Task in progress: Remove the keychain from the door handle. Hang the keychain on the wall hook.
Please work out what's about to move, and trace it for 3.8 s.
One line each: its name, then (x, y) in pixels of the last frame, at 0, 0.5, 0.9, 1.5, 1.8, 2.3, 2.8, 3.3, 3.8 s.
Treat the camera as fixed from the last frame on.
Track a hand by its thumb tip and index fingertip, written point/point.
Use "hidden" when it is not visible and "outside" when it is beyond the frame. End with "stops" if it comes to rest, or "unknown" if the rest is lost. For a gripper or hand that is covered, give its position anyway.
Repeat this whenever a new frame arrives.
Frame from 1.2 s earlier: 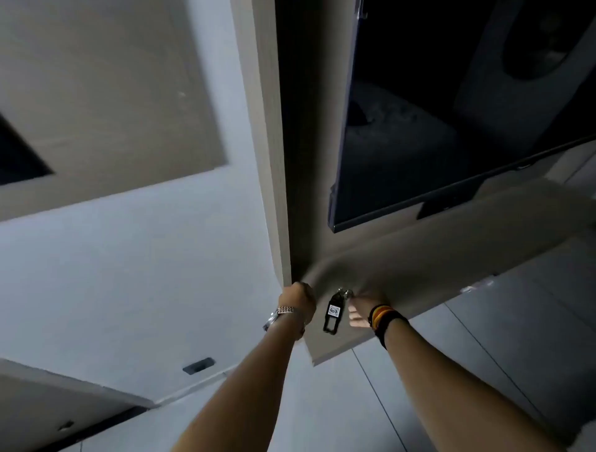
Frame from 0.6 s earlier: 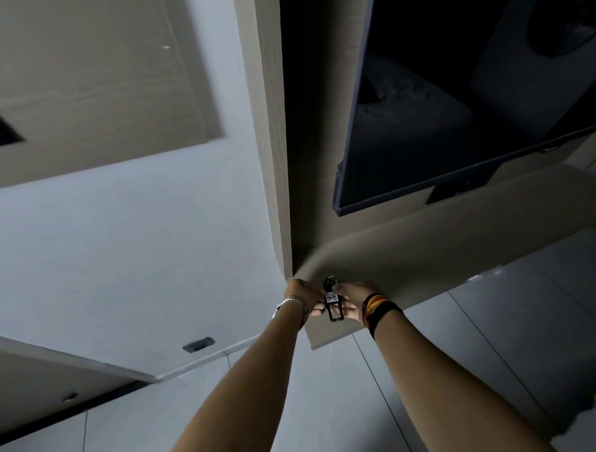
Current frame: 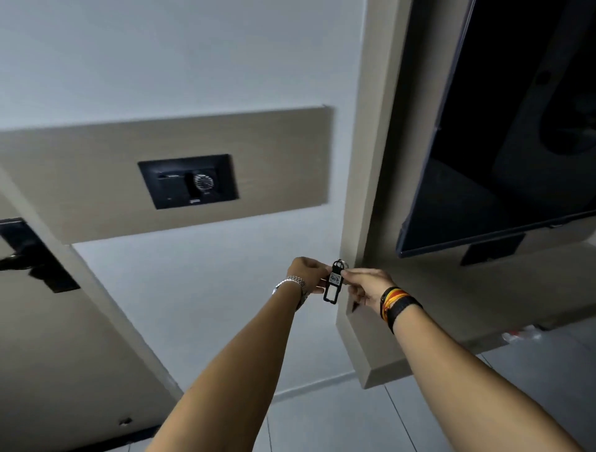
black keychain with white label and metal ring: (334, 280) (222, 200) (172, 125) (160, 123) (160, 134) (160, 150) (163, 162) stops
left hand: (327, 273)/(328, 276) (214, 182)/(215, 186) (158, 108)/(164, 113) (143, 114)/(149, 111) (143, 128)/(147, 124) (144, 146)/(148, 144) (146, 158)/(152, 158) (111, 120)/(107, 90) (128, 114)/(102, 69)
right hand: (341, 276)/(342, 274) (233, 193)/(235, 188) (188, 122)/(189, 117) (173, 114)/(180, 109) (169, 126)/(177, 122) (170, 142)/(175, 138) (173, 152)/(175, 149) stops

